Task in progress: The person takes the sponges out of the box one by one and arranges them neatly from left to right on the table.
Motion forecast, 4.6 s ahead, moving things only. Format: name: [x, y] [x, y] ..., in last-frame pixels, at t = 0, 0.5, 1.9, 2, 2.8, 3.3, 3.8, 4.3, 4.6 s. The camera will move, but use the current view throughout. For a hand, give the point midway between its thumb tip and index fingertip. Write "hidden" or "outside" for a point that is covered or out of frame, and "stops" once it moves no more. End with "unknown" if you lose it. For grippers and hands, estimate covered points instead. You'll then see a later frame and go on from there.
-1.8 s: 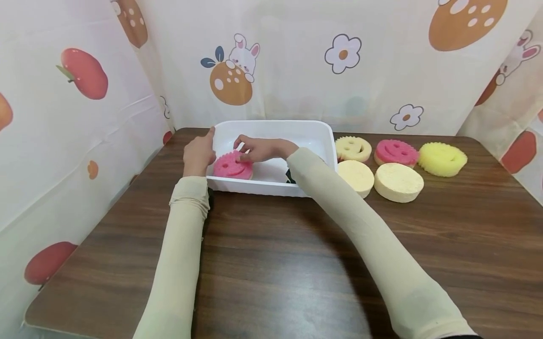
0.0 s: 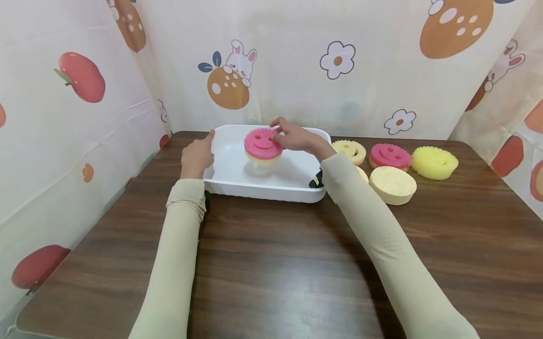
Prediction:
pink and cream smiley sponge: [263, 146] [263, 142] [297, 134] [300, 132] [332, 133] [353, 137] [378, 142] [398, 149] [410, 154]
right hand: [270, 133] [271, 128] [308, 119] [311, 118] [343, 119] [366, 120] [394, 126] [415, 136] [428, 141]

